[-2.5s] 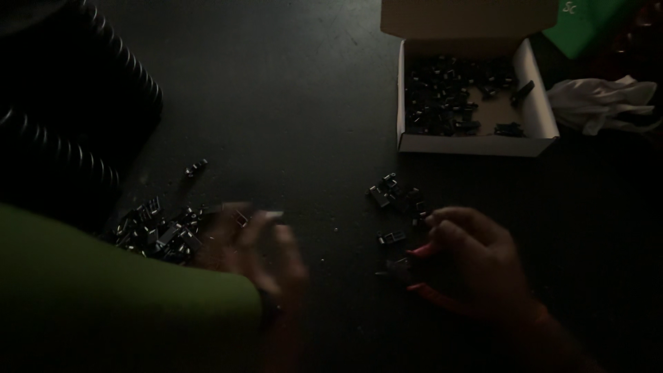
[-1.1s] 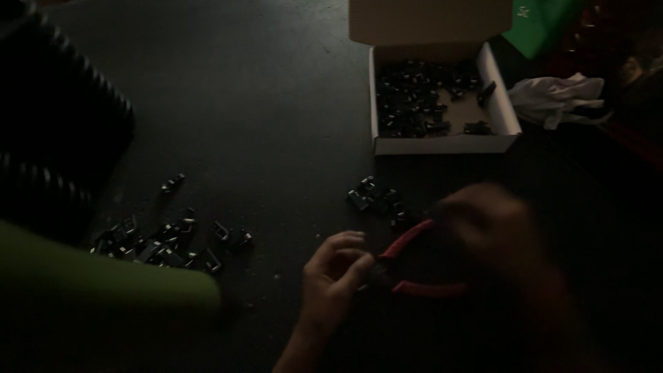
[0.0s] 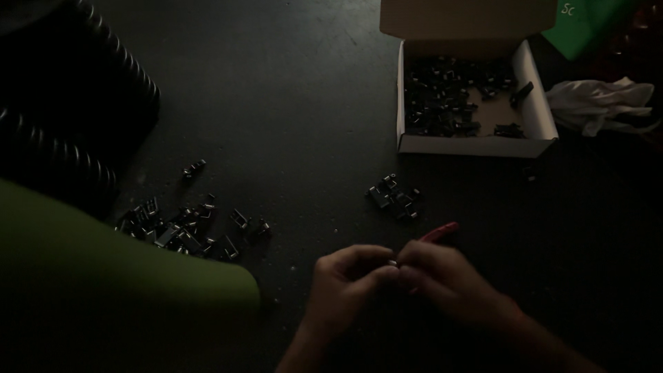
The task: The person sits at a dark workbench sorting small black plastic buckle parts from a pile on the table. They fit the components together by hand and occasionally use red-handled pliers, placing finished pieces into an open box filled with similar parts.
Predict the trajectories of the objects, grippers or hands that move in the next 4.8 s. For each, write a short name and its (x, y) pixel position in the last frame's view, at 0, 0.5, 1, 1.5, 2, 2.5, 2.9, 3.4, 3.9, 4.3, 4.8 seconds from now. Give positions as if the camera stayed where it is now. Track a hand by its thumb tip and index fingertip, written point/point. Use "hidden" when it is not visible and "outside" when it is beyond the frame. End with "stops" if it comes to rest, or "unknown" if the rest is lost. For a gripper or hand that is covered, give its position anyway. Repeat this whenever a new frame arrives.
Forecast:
red-handled pliers: (425, 254) (425, 254) (415, 265) (420, 262) (415, 261) (415, 265) (419, 273) (419, 272) (416, 264) (431, 260) (431, 260)
small black buckle part: (394, 263) (393, 259) (391, 254) (386, 254) (393, 258) (389, 268) (390, 272) (382, 264) (374, 250) (399, 263) (376, 280)
left hand: (390, 267)/(390, 252) (286, 231)/(307, 231) (381, 253)/(390, 247) (375, 258)/(379, 256) (381, 265)/(386, 255) (378, 274)/(383, 268) (380, 279)/(382, 272) (374, 273)/(374, 266) (359, 254)/(369, 246) (392, 274)/(404, 274) (361, 249)/(376, 227)
right hand: (404, 271)/(394, 273) (405, 276)/(408, 287) (412, 303)/(398, 248) (431, 274)/(400, 236) (413, 283)/(397, 237) (407, 290)/(393, 244) (423, 294)/(401, 256) (418, 287)/(399, 252) (417, 285)/(400, 248) (411, 278)/(399, 270) (389, 293)/(389, 280)

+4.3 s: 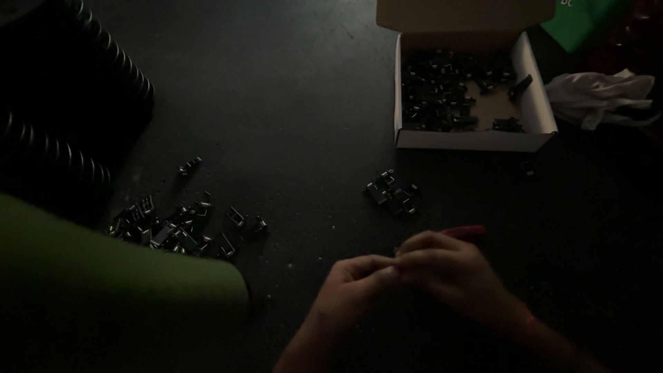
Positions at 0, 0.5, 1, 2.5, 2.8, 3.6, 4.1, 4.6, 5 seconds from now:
red-handled pliers: (435, 254) (435, 254) (435, 254) (435, 254) (435, 254) (435, 254) (435, 254) (424, 264) (427, 251)
small black buckle part: (397, 259) (374, 276) (388, 250) hidden hidden hidden hidden hidden hidden
small black buckle part: hidden hidden (405, 207) (409, 209) (405, 216) (400, 237) (396, 253) (362, 237) (373, 244)
left hand: (390, 270)/(402, 270) (359, 246)/(374, 223) (376, 251)/(376, 241) (349, 236)/(336, 214) (394, 256)/(392, 224) (336, 235)/(349, 234) (389, 260)/(388, 253) (354, 243)/(360, 237) (366, 251)/(372, 248)
right hand: (409, 274)/(397, 266) (387, 289)/(387, 276) (414, 258)/(403, 252) (411, 217)/(422, 195) (413, 229)/(413, 221) (395, 267)/(396, 277) (408, 262)/(394, 261) (433, 299)/(403, 244) (424, 267)/(406, 225)

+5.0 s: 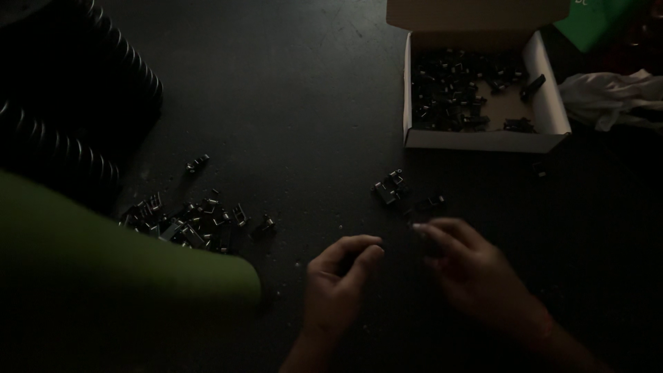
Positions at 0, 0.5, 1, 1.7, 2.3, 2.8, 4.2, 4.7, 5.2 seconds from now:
red-handled pliers: (435, 252) (424, 264) (432, 281) (430, 277) (431, 259) (440, 260) stops
small black buckle part: (380, 245) (398, 256) (410, 274) (406, 265) (400, 253) (398, 254) (409, 252) (412, 257) (414, 256)
left hand: (372, 252)/(378, 248) (383, 261)/(389, 259) (399, 278)/(400, 272) (395, 266)/(398, 263) (387, 252)/(397, 250) (359, 237)/(366, 219) (395, 261)/(399, 244) (400, 261)/(403, 247) (401, 265)/(404, 251)
right hand: (430, 268)/(414, 225) (409, 281)/(401, 239) (418, 283)/(409, 261) (420, 270)/(412, 247) (424, 278)/(412, 240) (430, 250)/(423, 243) (426, 261)/(424, 249) (429, 266)/(423, 262) (432, 267)/(436, 269)

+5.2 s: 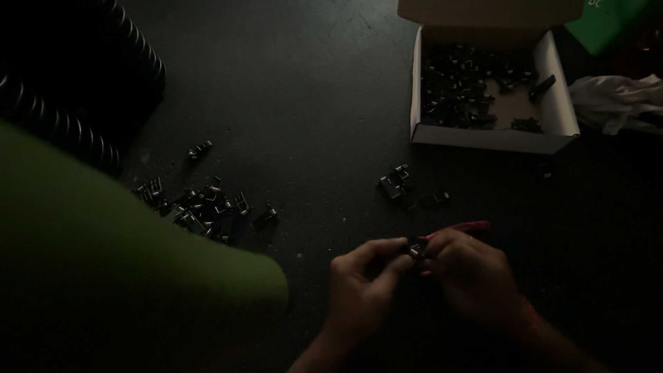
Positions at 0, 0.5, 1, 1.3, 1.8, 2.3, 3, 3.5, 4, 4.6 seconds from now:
small black buckle part: (415, 251) (424, 266) hidden hidden hidden hidden hidden hidden hidden hidden
small black buckle part: hidden hidden hidden hidden hidden (402, 193) (405, 197) (382, 230) (392, 231) (356, 242)
left hand: (402, 259)/(406, 245) (411, 268)/(415, 254) (277, 217)/(255, 197) (350, 224)/(336, 195) (362, 250)/(359, 222) (361, 272)/(365, 235) (363, 250)/(357, 225) (376, 238)/(376, 219) (383, 242)/(388, 220) (341, 228)/(348, 215)
right hand: (433, 262)/(436, 264) (438, 270)/(443, 273) (428, 242)/(429, 225) (417, 212)/(413, 198) (375, 212)/(389, 202) (401, 205)/(411, 181) (405, 211)/(406, 192) (403, 242)/(391, 230) (396, 241)/(395, 239) (375, 254)/(366, 249)

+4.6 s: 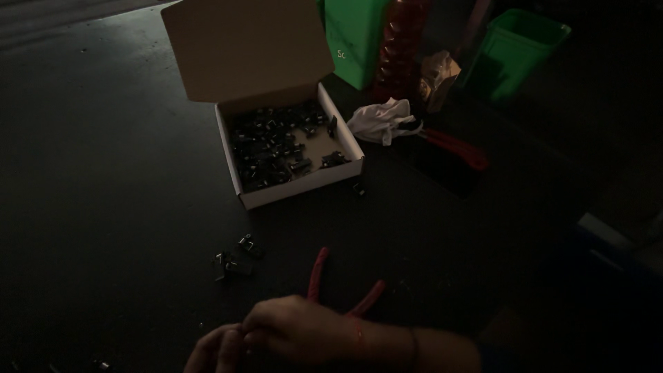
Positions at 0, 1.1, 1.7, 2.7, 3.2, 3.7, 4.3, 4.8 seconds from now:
red-handled pliers: (329, 309) (329, 309) (307, 306) (284, 314) (272, 324) (286, 321) (283, 327) (290, 326)
small black buckle part: (242, 331) (270, 310) (238, 309) (250, 313) (253, 324) stops
left hand: (227, 320)/(231, 301) (256, 317)/(261, 303) (233, 317)/(235, 309) (241, 325)/(249, 321) (240, 335)/(245, 334) (241, 336)/(246, 333) (233, 333)/(233, 327) (238, 336)/(240, 329)
right hand: (253, 341)/(247, 337) (291, 335)/(272, 319) (325, 339)/(305, 272) (294, 323)/(264, 283) (288, 342)/(258, 296) (304, 330)/(271, 302) (289, 344)/(253, 305) (290, 346)/(262, 310)

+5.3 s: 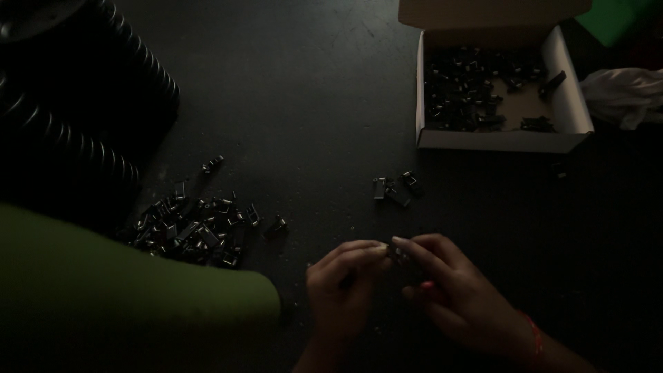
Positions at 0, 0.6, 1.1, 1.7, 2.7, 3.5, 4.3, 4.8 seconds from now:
red-handled pliers: (423, 273) (438, 276) (453, 255) (462, 255) stops
small black buckle part: (393, 251) (397, 251) (401, 250) (392, 273) (417, 252) hidden hidden hidden
small black buckle part: (399, 197) (399, 197) (399, 197) (399, 197) (399, 197) (399, 197) (396, 208) (393, 237)
left hand: (380, 256)/(382, 250) (382, 253)/(385, 248) (386, 246)/(397, 243) (374, 241)/(381, 221) (404, 259)/(404, 238) (364, 240)/(365, 235) (390, 243)/(382, 222) (391, 243)/(378, 223)
right hand: (411, 288)/(391, 237) (433, 294)/(404, 273) (435, 271)/(429, 235) (409, 280)/(403, 272) (436, 255)/(429, 249) (442, 242)/(433, 234) (409, 226)/(402, 211) (417, 252)/(407, 249)

